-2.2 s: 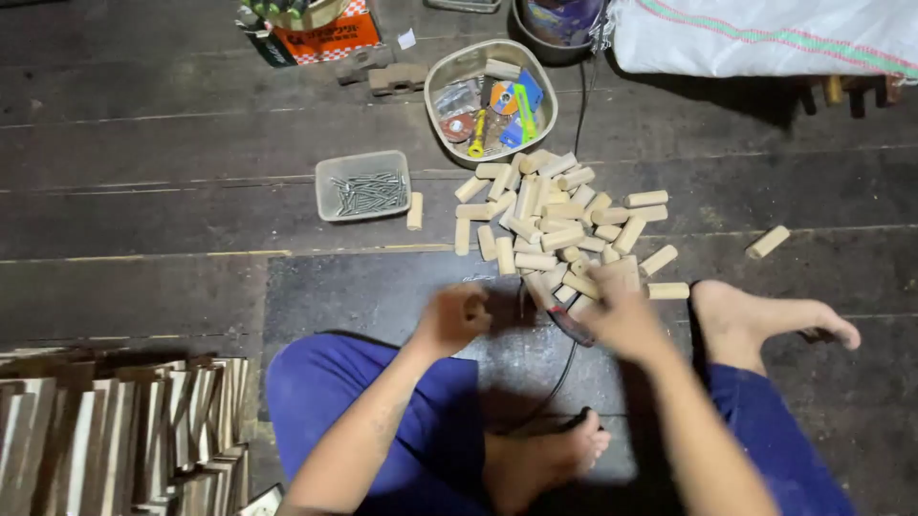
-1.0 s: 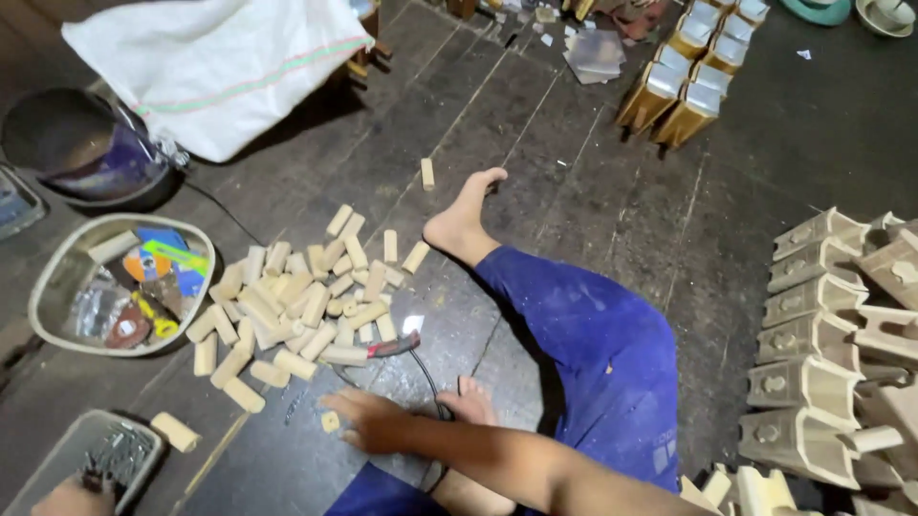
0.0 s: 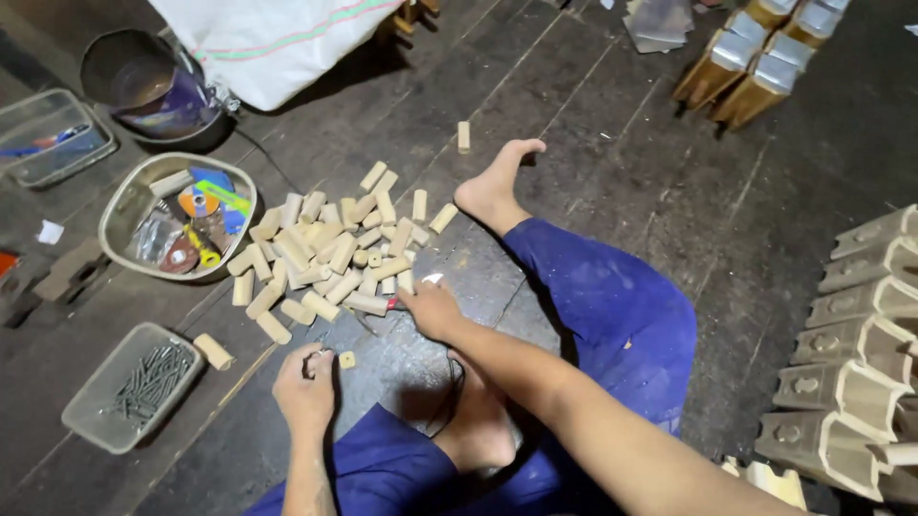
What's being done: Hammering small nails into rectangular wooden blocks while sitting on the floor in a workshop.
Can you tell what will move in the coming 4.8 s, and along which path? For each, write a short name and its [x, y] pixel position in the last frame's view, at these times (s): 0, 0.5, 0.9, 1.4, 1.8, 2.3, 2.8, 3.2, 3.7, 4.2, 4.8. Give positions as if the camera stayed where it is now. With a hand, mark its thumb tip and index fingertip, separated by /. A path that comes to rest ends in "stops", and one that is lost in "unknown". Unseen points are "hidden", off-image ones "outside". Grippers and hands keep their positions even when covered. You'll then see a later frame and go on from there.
claw hammer with red handle: [396, 304] [399, 323] [415, 337] [419, 344] [418, 343] [395, 347] [341, 382] [331, 386] [345, 366] [341, 378] [335, 386]
small steel nail: [311, 364] [307, 365] [304, 366] [328, 363] [335, 361] [343, 359] [342, 361] [342, 364] [341, 366] hidden hidden
left hand: [326, 355]/[318, 347] [327, 347]/[317, 337] [321, 351]/[313, 345] [334, 362]/[328, 345] [337, 360]/[341, 348] [350, 354]/[343, 348] [353, 359]/[339, 360] [353, 364]/[342, 365] [355, 361]/[338, 362] [347, 358]/[345, 356] [344, 364]/[344, 364]
right hand: [414, 309]/[400, 296] [406, 344]/[407, 328] [426, 366]/[435, 352] [432, 371]/[438, 355] [431, 371]/[440, 356] [415, 377]/[418, 361] [385, 398]/[365, 359] [383, 397]/[355, 360] [394, 389]/[374, 340] [392, 398]/[374, 352] [389, 401]/[367, 366]

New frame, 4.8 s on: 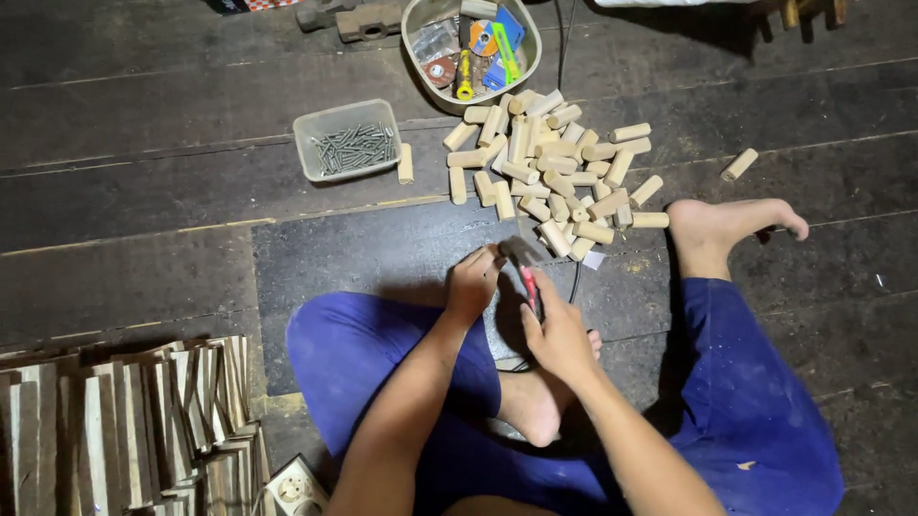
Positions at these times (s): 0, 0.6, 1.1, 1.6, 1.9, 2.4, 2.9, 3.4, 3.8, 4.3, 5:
claw hammer with red handle: [525, 271] [563, 262] [520, 282] [536, 272] [542, 276] [547, 275] [560, 280] [551, 282] [580, 262] [535, 277] [521, 267]
left hand: [502, 254]/[501, 254] [508, 263]/[500, 253] [497, 262]/[497, 257] [494, 261]/[488, 279] [497, 262]/[488, 279] [496, 266]/[491, 282] [496, 263]/[495, 270] [492, 267]/[487, 283] [501, 263]/[491, 252] [494, 262]/[491, 265] [490, 264]/[492, 257]
right hand: [523, 313]/[527, 273] [545, 306]/[556, 270] [526, 314]/[529, 272] [526, 311]/[533, 267] [525, 312]/[531, 272] [525, 315]/[531, 273] [531, 314]/[532, 270] [526, 316]/[523, 283] [540, 300]/[547, 262] [525, 314]/[526, 287] [526, 308]/[527, 293]

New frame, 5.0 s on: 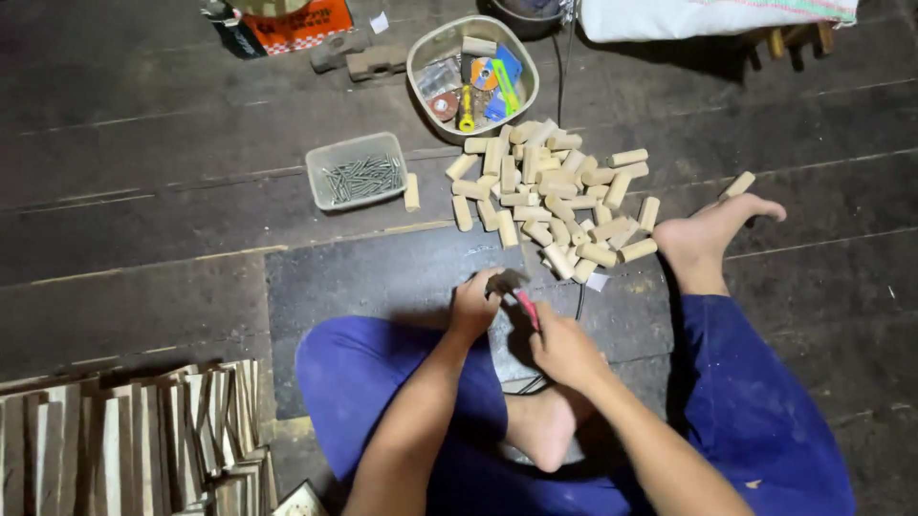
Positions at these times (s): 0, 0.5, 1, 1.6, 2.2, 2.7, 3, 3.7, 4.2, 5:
claw hammer with red handle: [518, 297] [525, 300] [539, 291] [579, 323] stops
small wooden block: [492, 288] [494, 289] [493, 286] [393, 232] [301, 269] [229, 298] stops
small wooden block: [558, 261] [558, 261] [558, 261] [558, 261] [543, 255] [510, 294] [494, 292] [498, 289] [501, 289] [506, 289]
left hand: [497, 289]/[499, 282] [502, 288]/[498, 293] [501, 286]/[500, 291] [400, 231]/[393, 214] [257, 265]/[229, 246] [512, 292]/[510, 276] [501, 295]/[502, 287] [363, 194]/[365, 198] [506, 286]/[508, 281] [510, 296]/[502, 280]
right hand: [533, 333]/[534, 318] [539, 331]/[542, 320] [535, 329]/[542, 324] [574, 356]/[574, 354] [540, 275]/[551, 248] [509, 306]/[515, 281] [589, 272]/[596, 261] [533, 324]/[536, 311] [524, 290]/[520, 278] [507, 284]/[515, 282]

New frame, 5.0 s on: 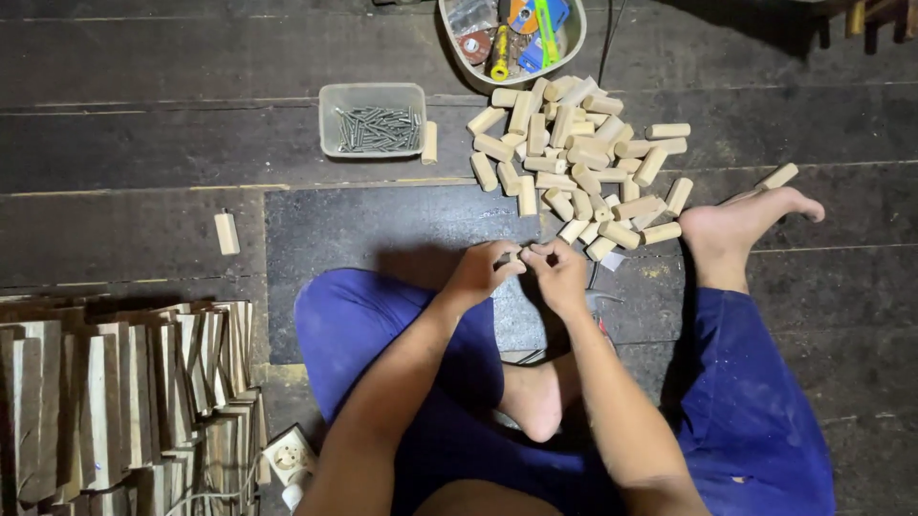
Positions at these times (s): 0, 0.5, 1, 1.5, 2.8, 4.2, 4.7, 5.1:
claw hammer with red handle: [598, 315] [598, 315] [598, 315] [585, 308] [540, 292] [606, 338] stops
small wooden block: [522, 259] [515, 263] [511, 269] [508, 258] [514, 258] [569, 311] [570, 342] [576, 347]
small steel nail: [522, 251] [515, 253] hidden hidden hidden [546, 283] [573, 305] [577, 314]
left hand: [526, 269]/[519, 250] [520, 268]/[514, 253] [519, 265]/[515, 257] [520, 259]/[517, 255] [521, 263]/[519, 264] [559, 313]/[552, 272] [567, 338]/[579, 291] [567, 350]/[577, 300]
right hand: [524, 255]/[533, 255] [516, 262]/[525, 264] [510, 259]/[523, 264] [575, 313]/[610, 293] [542, 317]/[553, 273] [585, 362]/[610, 319] stops

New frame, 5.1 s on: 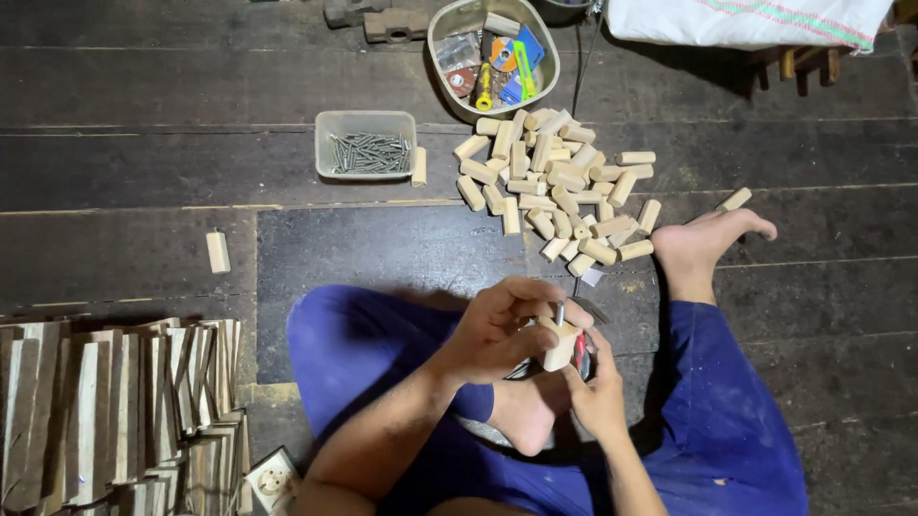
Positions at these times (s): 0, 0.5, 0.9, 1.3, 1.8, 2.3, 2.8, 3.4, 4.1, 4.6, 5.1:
claw hammer with red handle: [581, 344] [577, 335] [573, 328] [566, 304] [552, 295] [517, 292] [519, 281] [562, 287] [807, 397] [606, 308] [550, 284]
small wooden block: [559, 345] [563, 354] [533, 281] [493, 273] [490, 277] [488, 277] [486, 266] [470, 273] [512, 246] [500, 246] [482, 253]
small steel nail: [559, 314] [559, 322] [528, 263] [494, 268] [491, 273] [489, 275] hidden hidden hidden hidden hidden
left hand: [551, 348]/[559, 300] [546, 344]/[561, 309] [530, 281]/[531, 247] [505, 274]/[501, 253] [494, 286]/[495, 271] [498, 286]/[495, 274] [494, 279]/[493, 266] [486, 282]/[474, 267] [522, 253]/[515, 223] [508, 253]/[507, 228] [489, 253]/[490, 228]
right hand: [570, 375]/[588, 329] [566, 372]/[576, 329] [563, 363]/[579, 328] [550, 337]/[566, 310] [541, 328]/[560, 295] [522, 332]/[521, 301] [526, 331]/[526, 302] [555, 336]/[566, 300] [775, 468]/[819, 386] [587, 338]/[596, 317] [544, 315]/[554, 285]

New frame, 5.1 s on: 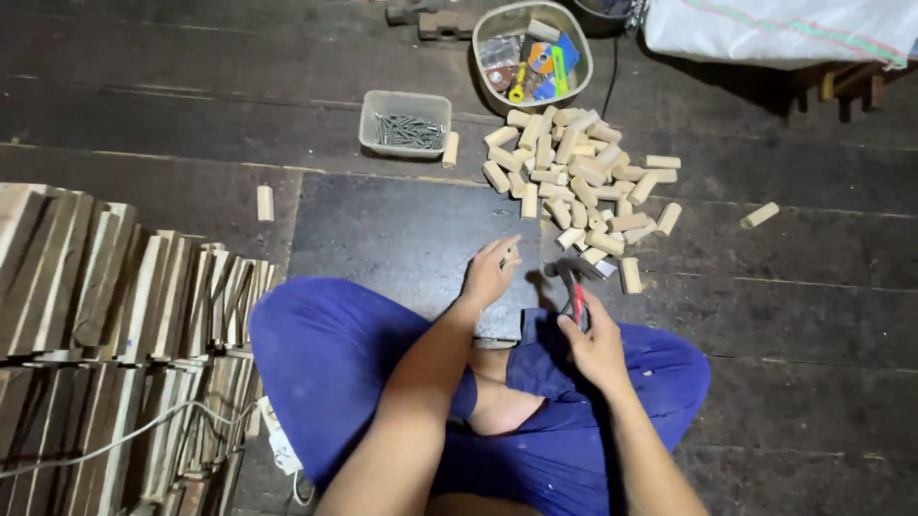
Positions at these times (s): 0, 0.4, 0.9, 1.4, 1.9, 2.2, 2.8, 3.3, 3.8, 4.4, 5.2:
claw hammer with red handle: [574, 291] [573, 285] [551, 271] [540, 250] [545, 263] [553, 238] [546, 248] [550, 251] [556, 265] [590, 270] [607, 250]
small wooden block: [511, 258] [518, 260] [513, 268] [516, 266] [518, 268] [510, 257] [511, 256] [512, 253] [513, 259] [357, 190] [294, 214]
small wooden block: [571, 238] [571, 238] [571, 238] [571, 238] [571, 238] [571, 238] [571, 238] [571, 238] [571, 238] [571, 238] [514, 219]
small steel nail: hidden hidden hidden hidden hidden [512, 255] [511, 254] hidden hidden hidden [299, 195]
left hand: [518, 259]/[521, 235] [525, 261]/[530, 241] [521, 266]/[530, 246] [521, 266]/[521, 255] [520, 262]/[525, 252] [515, 266]/[513, 261] [514, 265]/[515, 258] [511, 257]/[510, 252] [510, 261]/[509, 257] [365, 193]/[358, 179] [432, 155]/[428, 148]
right hand: [565, 319]/[578, 293] [561, 314]/[573, 285] [544, 304]/[554, 273] [549, 291]/[548, 261] [547, 293]/[549, 272] [545, 274]/[555, 261] [539, 285]/[547, 274] [542, 282]/[548, 278] [545, 285]/[548, 286] [591, 295]/[603, 282] [513, 237]/[528, 227]

